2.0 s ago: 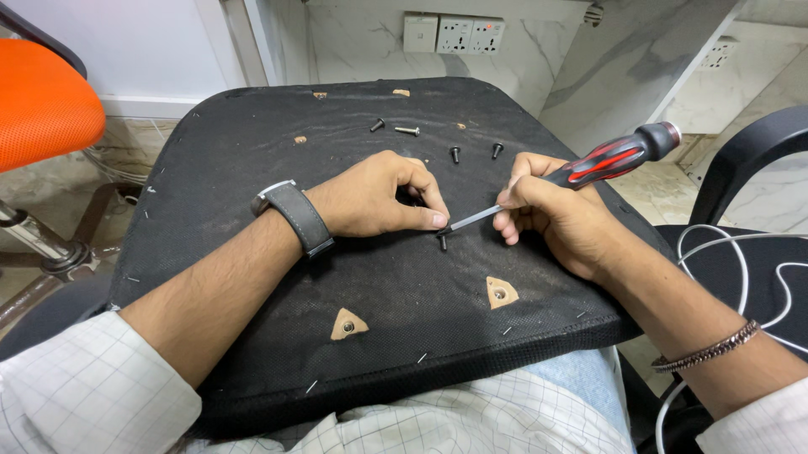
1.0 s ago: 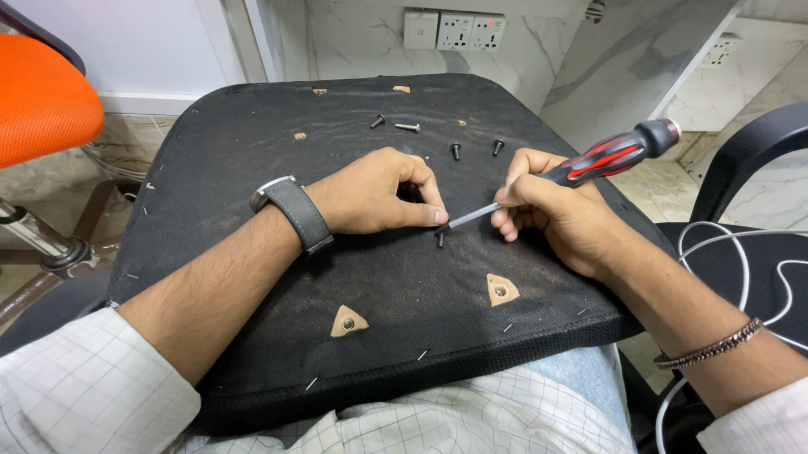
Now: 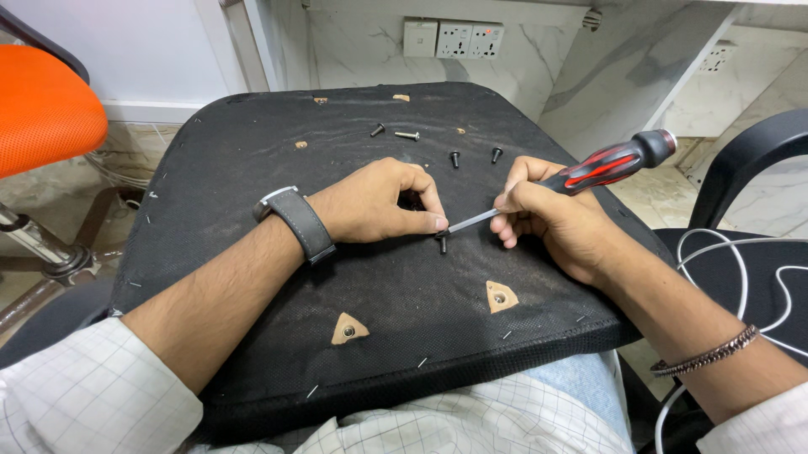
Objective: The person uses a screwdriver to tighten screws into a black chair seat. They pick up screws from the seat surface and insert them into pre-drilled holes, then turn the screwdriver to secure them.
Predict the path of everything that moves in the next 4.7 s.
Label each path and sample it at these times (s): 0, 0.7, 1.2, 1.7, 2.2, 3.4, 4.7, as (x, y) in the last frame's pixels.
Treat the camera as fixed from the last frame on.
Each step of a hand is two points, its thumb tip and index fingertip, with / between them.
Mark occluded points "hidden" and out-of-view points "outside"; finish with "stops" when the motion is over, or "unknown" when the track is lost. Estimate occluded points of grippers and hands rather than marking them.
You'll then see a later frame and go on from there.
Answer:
red and black screwdriver: (582, 175) (584, 174) (581, 171) (584, 171) (586, 170) (509, 215) (664, 160)
long dark bolt: (443, 241) (444, 241) (447, 238) (446, 237) (443, 230) (450, 221) (450, 221)
left hand: (444, 230)/(435, 227) (443, 228)/(434, 225) (445, 227)/(434, 226) (443, 227)/(435, 225) (437, 219)/(437, 215) (433, 160)/(441, 139) (496, 202)/(509, 173)
right hand: (505, 197)/(514, 204) (507, 196)/(517, 202) (506, 197)/(519, 202) (510, 193)/(520, 198) (513, 186)/(521, 192) (484, 192)/(493, 186) (588, 152)/(565, 169)

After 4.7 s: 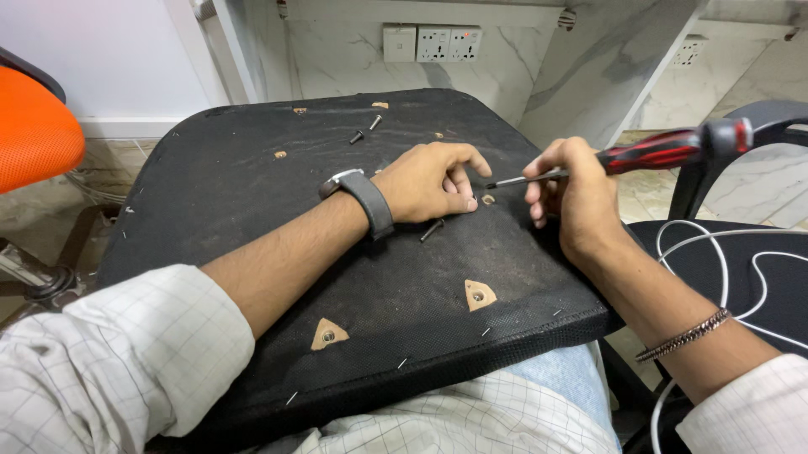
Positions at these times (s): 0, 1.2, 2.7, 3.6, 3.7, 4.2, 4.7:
red and black screwdriver: (627, 158) (602, 164) (583, 170) (605, 162) (616, 159) (616, 157) (599, 157)
short black screw: (474, 155) (474, 155) (474, 155) (474, 155) (474, 155) (480, 157) (470, 175)
left hand: (472, 204)/(484, 175) (448, 189)/(440, 186) (445, 199)/(458, 187) (444, 163)/(460, 160) (446, 148)/(460, 142) (475, 155)/(491, 152) (463, 197)/(461, 193)
right hand: (557, 153)/(537, 170) (531, 169)/(523, 173) (509, 179)/(510, 181) (529, 164)/(532, 170) (537, 161)/(542, 166) (541, 161)/(546, 166) (529, 181)/(536, 183)

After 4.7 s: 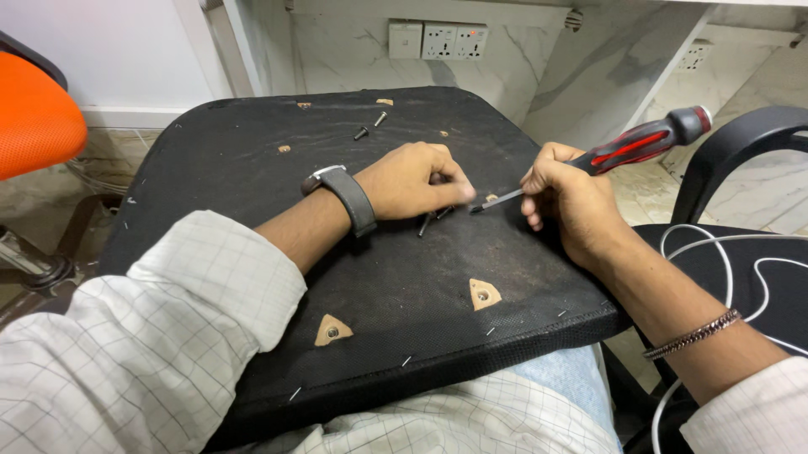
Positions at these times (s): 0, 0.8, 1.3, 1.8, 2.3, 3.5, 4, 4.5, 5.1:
red and black screwdriver: (603, 158) (585, 172) (591, 169) (589, 169) stops
short black screw: (473, 174) (452, 210) stops
left hand: (466, 197)/(463, 193) (447, 209)/(457, 198) (448, 205)/(459, 195) (448, 206)/(455, 200) (462, 199)/(449, 201) (448, 201)/(458, 202) stops
right hand: (533, 181)/(539, 183) (512, 189)/(509, 190) (516, 180)/(509, 186) (515, 182)/(513, 189) (513, 182)/(509, 192) (507, 190)/(498, 192) stops

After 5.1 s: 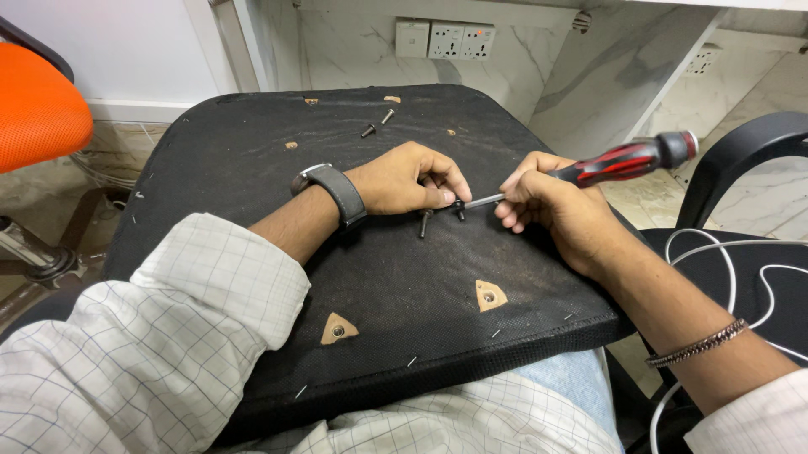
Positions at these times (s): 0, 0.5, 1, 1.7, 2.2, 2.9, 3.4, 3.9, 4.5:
red and black screwdriver: (591, 170) (600, 187) (624, 144) (583, 141) (625, 121) (482, 137) (445, 128) (447, 137) (444, 140)
short black screw: (460, 209) (453, 220) hidden hidden (350, 256) (383, 255) (368, 263) stops
left hand: (455, 203)/(466, 201) (451, 230)/(458, 218) (374, 165)/(386, 154) (226, 252)/(232, 238) (351, 267)/(363, 251) (380, 273)/(388, 252) (374, 279)/(384, 266) (373, 283)/(366, 270) (377, 286)/(368, 271)
right hand: (517, 189)/(510, 190) (522, 182)/(531, 177) (559, 143)/(537, 171) (567, 147)/(557, 186) (572, 138)/(555, 170) (433, 174)/(411, 208) (407, 179)/(394, 212) (406, 185)/(396, 213) (400, 193)/(392, 219)

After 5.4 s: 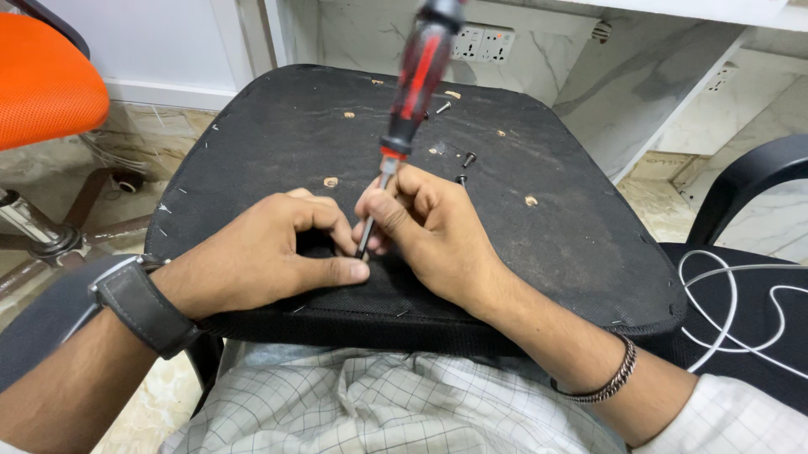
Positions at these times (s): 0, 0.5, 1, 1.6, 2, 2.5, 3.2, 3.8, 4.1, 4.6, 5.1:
red and black screwdriver: (404, 124) (421, 130) (429, 130) (435, 138) (441, 142) (442, 139) (432, 137) (436, 138) (438, 138) (431, 135) (439, 142)
left hand: (361, 276)/(353, 260) (357, 257)/(370, 247) (362, 259)/(368, 251) (344, 276)/(340, 256) (343, 273)/(336, 256) (346, 275)/(343, 254) (346, 277)/(343, 256) (344, 277)/(341, 256) (344, 275)/(332, 255) (342, 276)/(338, 254) (344, 276)/(341, 256)
right hand: (373, 196)/(363, 211) (379, 200)/(360, 199) (374, 201)/(369, 211) (386, 201)/(372, 207) (383, 196)/(374, 206) (380, 200)/(372, 208) (380, 197)/(377, 209) (380, 197)/(374, 210) (388, 192)/(367, 201) (382, 196)/(374, 210) (382, 199)/(377, 214)

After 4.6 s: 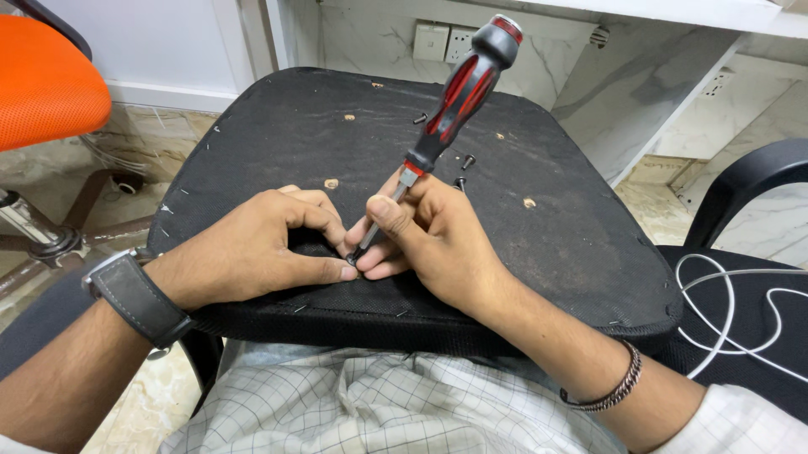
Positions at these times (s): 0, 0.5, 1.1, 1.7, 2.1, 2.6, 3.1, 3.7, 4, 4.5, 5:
red and black screwdriver: (433, 140) (441, 146) (438, 148) (419, 137) (439, 163) (439, 145) (435, 145) (432, 144) (428, 146) (417, 132) (414, 131)
short black screw: (351, 260) (352, 258) (352, 259) (354, 260) (355, 258) (358, 256) (357, 253) (354, 255) (354, 257) (366, 270) (366, 269)
left hand: (344, 279)/(339, 257) (345, 279)/(343, 258) (350, 280)/(343, 259) (346, 279)/(348, 257) (350, 278)/(347, 259) (350, 277)/(347, 259) (351, 275)/(348, 258) (354, 278)/(349, 256) (352, 278)/(347, 259) (352, 279)/(356, 262) (359, 277)/(372, 255)
right hand: (384, 200)/(376, 214) (384, 203)/(378, 217) (385, 200)/(374, 218) (388, 194)/(370, 204) (367, 215)/(371, 218) (377, 201)/(381, 212) (393, 196)/(371, 208) (377, 204)/(368, 212) stops

